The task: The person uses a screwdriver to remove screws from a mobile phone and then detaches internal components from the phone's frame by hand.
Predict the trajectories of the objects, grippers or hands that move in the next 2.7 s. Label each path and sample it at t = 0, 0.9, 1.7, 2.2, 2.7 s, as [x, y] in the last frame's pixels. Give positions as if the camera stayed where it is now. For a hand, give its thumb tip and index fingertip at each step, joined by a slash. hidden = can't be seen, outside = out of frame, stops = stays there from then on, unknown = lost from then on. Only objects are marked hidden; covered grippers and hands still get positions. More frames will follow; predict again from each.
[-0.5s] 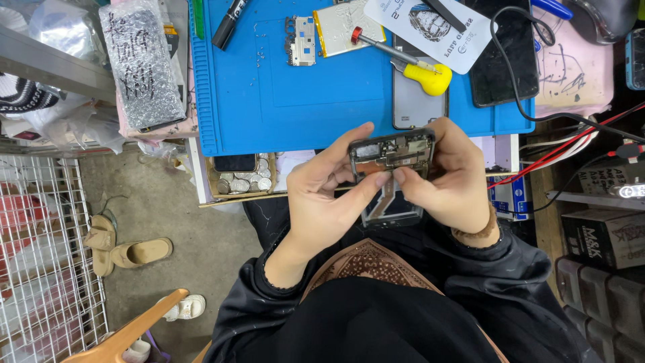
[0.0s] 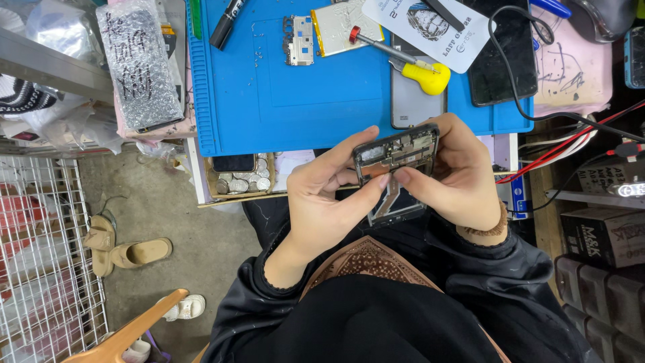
opened phone frame with exposed circuit board: [397, 166] [403, 175] [410, 183] [399, 179] [399, 180]
left hand: [384, 180]/[374, 128] [386, 192]/[379, 141] [397, 213]/[390, 163] [391, 196]/[386, 158] [381, 199]/[373, 159]
right hand: [402, 173]/[414, 142] [407, 181]/[421, 145] [411, 195]/[428, 161] [398, 189]/[410, 164] [406, 199]/[414, 163]

